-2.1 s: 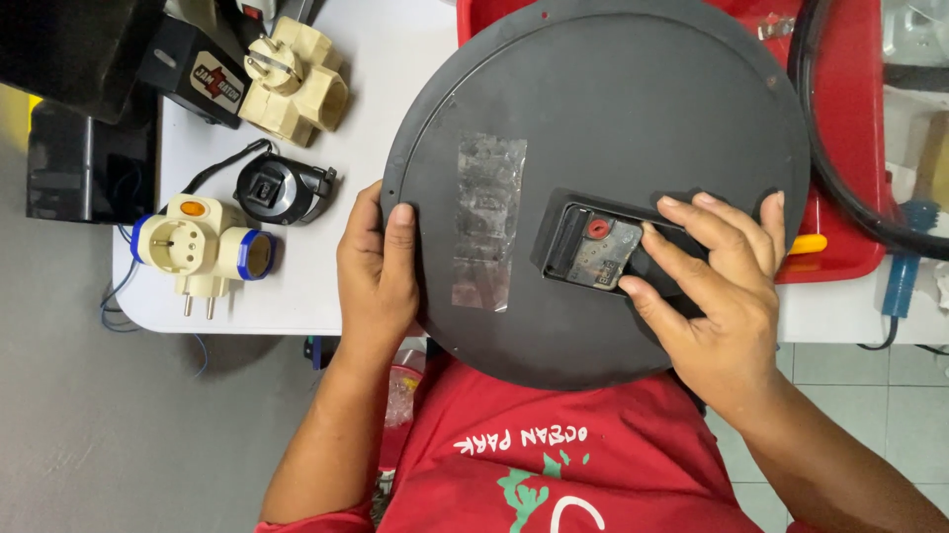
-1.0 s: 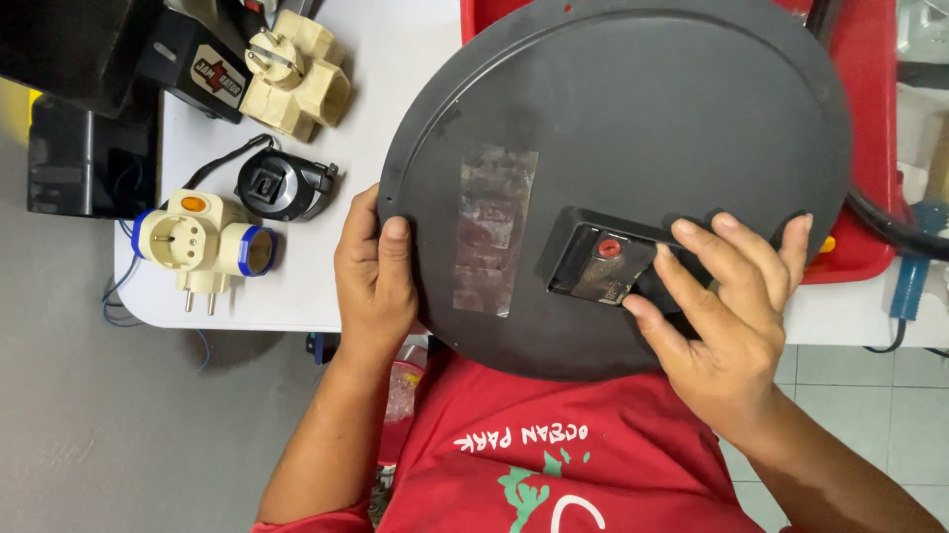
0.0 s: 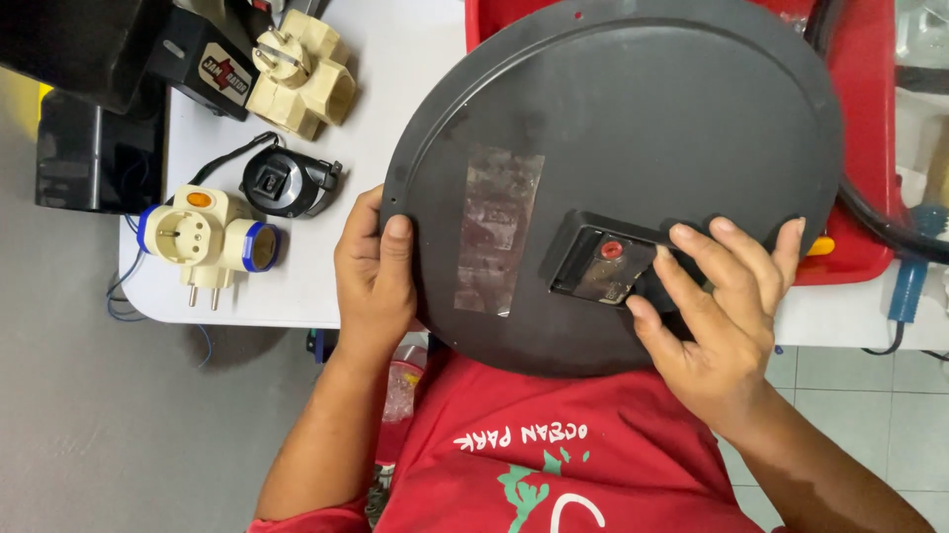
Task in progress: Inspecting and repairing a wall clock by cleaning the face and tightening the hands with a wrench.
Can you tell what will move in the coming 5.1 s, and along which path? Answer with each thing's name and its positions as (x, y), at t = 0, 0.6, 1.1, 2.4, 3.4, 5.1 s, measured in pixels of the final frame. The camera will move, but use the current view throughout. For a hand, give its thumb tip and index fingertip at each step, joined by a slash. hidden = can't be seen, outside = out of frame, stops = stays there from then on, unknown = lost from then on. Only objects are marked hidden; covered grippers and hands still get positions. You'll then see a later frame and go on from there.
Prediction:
round wall clock: (611, 184) (569, 195) (583, 113) (573, 184) stops
left hand: (398, 217)/(414, 188) (312, 196)/(351, 190) outside/(235, 448) (508, 341)/(518, 339) (534, 401)/(524, 338) (532, 380)/(515, 326)
right hand: (638, 293)/(655, 263) (786, 323)/(880, 262) outside/(880, 158) (745, 136)/(754, 74) outside unknown

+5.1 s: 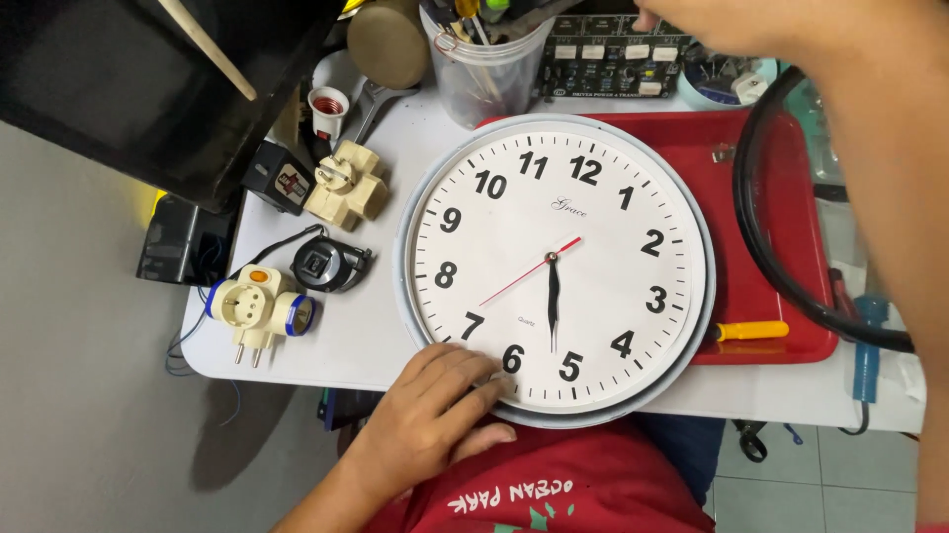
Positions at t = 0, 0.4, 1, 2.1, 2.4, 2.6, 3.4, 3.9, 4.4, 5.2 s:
metal open-ended wrench: hidden (629, 29) (633, 289) (619, 270) (614, 261) (612, 267) (612, 266) (611, 261) (607, 254) (614, 263)
left hand: (518, 429)/(506, 383) (520, 415)/(501, 378) (611, 351)/(605, 330) (443, 284)/(400, 243) (438, 279)/(394, 238) (425, 277)/(399, 236) (414, 278)/(402, 234) (413, 274)/(405, 230) (413, 267)/(406, 223) (409, 250)/(408, 203)

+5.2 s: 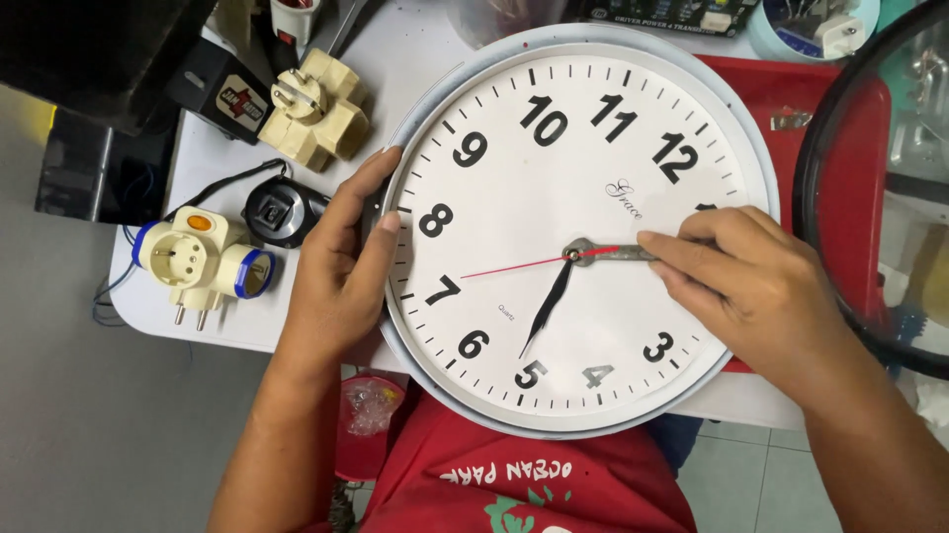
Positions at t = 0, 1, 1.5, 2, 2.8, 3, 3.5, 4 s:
round wall clock: (575, 237) (581, 261) (579, 262) (579, 263) (571, 270) (577, 257) (594, 243) (610, 249)
metal open-ended wrench: (638, 253) (638, 315) (626, 331) (629, 326) (627, 322) (632, 318) (640, 311) (650, 322)
left hand: (391, 218)/(393, 155) (386, 239)/(393, 181) (387, 239)/(394, 183) (387, 240)/(396, 186) (397, 207)/(398, 159) (399, 193)/(403, 143) (419, 188)/(427, 143) (422, 201)/(433, 145)
right hand: (662, 264)/(645, 236) (656, 325)/(645, 301) (634, 346)/(637, 316) (642, 336)/(636, 313) (639, 332)/(632, 309) (645, 327)/(640, 304) (645, 315)/(652, 299) (652, 322)/(661, 312)

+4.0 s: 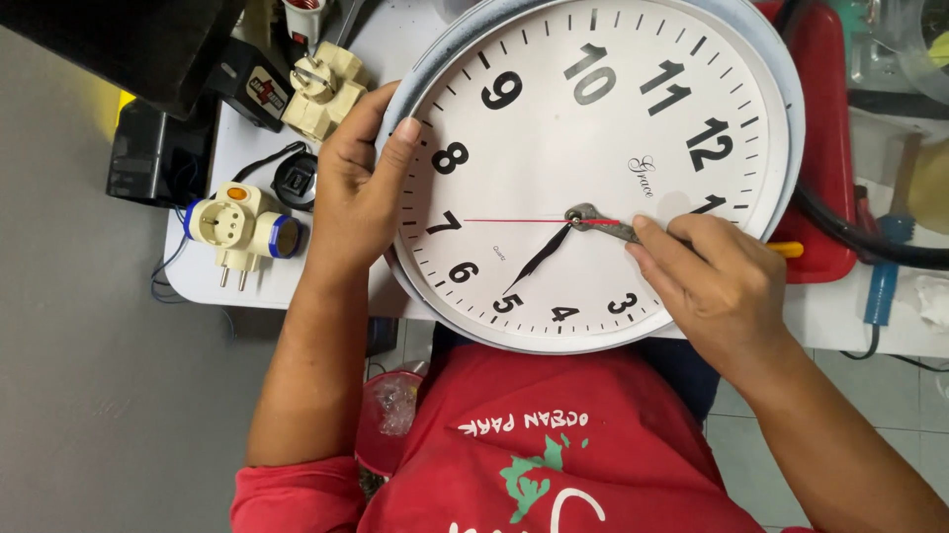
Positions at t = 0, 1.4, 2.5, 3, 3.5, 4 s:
round wall clock: (590, 173) (590, 174) (559, 209) (546, 207) (556, 190) (558, 193)
metal open-ended wrench: (635, 234) (629, 256) (653, 267) (659, 272) (754, 302) (681, 285)
left hand: (413, 123)/(420, 80) (418, 145)/(420, 102) (403, 213)/(415, 141) (392, 195)/(407, 133) (395, 154)/(403, 111) (396, 152)/(407, 115)
right hand: (637, 236)/(642, 220) (632, 261)/(626, 238) (644, 275)/(645, 253) (647, 272)/(647, 255) (740, 303)/(737, 271) (668, 290)/(668, 276)

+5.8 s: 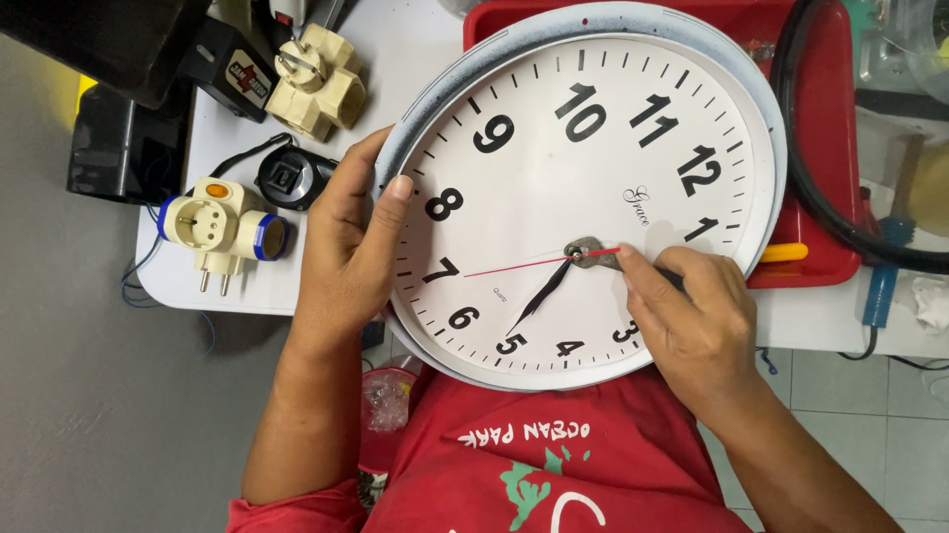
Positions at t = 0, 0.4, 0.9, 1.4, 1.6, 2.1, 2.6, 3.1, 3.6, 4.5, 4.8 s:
round wall clock: (580, 201) (579, 202) (580, 204) (570, 216) (565, 226) stops
metal open-ended wrench: (635, 265) (636, 261) (635, 261) (695, 285) (729, 272) (705, 307) (751, 270) (631, 268) (622, 254) (623, 242) (625, 238)
left hand: (397, 177)/(404, 124) (399, 179)/(404, 126) (410, 171)/(412, 119) (423, 162)/(421, 125) (426, 158)/(422, 129) (442, 169)/(408, 112) (534, 252)/(548, 227) (521, 263)/(543, 231) (522, 262)/(544, 227) (530, 257)/(548, 229) (531, 257)/(548, 229)
right hand: (636, 270)/(621, 251) (639, 262)/(620, 246) (636, 264)/(624, 249) (695, 293)/(703, 279) (729, 282)/(740, 262) (670, 307)/(695, 269) (722, 274)/(682, 262) (617, 277)/(622, 255) (614, 263)/(604, 243) (613, 250)/(597, 229) (612, 246)/(592, 222)

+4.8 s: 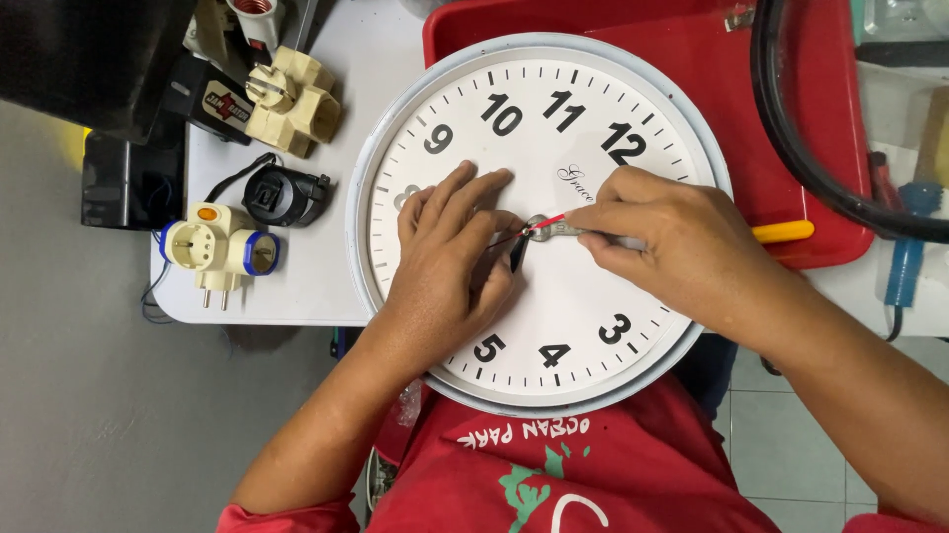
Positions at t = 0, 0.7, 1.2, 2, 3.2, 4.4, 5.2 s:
metal open-ended wrench: (598, 232) (594, 237) (593, 233) (588, 215) (591, 246) (595, 237) (589, 253)
left hand: (502, 259)/(516, 230) (500, 263)/(515, 228) (498, 259)/(514, 229) (509, 242)/(503, 233) stops
right hand: (586, 241)/(562, 219) (587, 244)/(565, 230) (590, 240)/(569, 228) (587, 220)/(567, 211) (583, 255)/(570, 230) (587, 238)/(569, 228) (577, 262)/(565, 232)

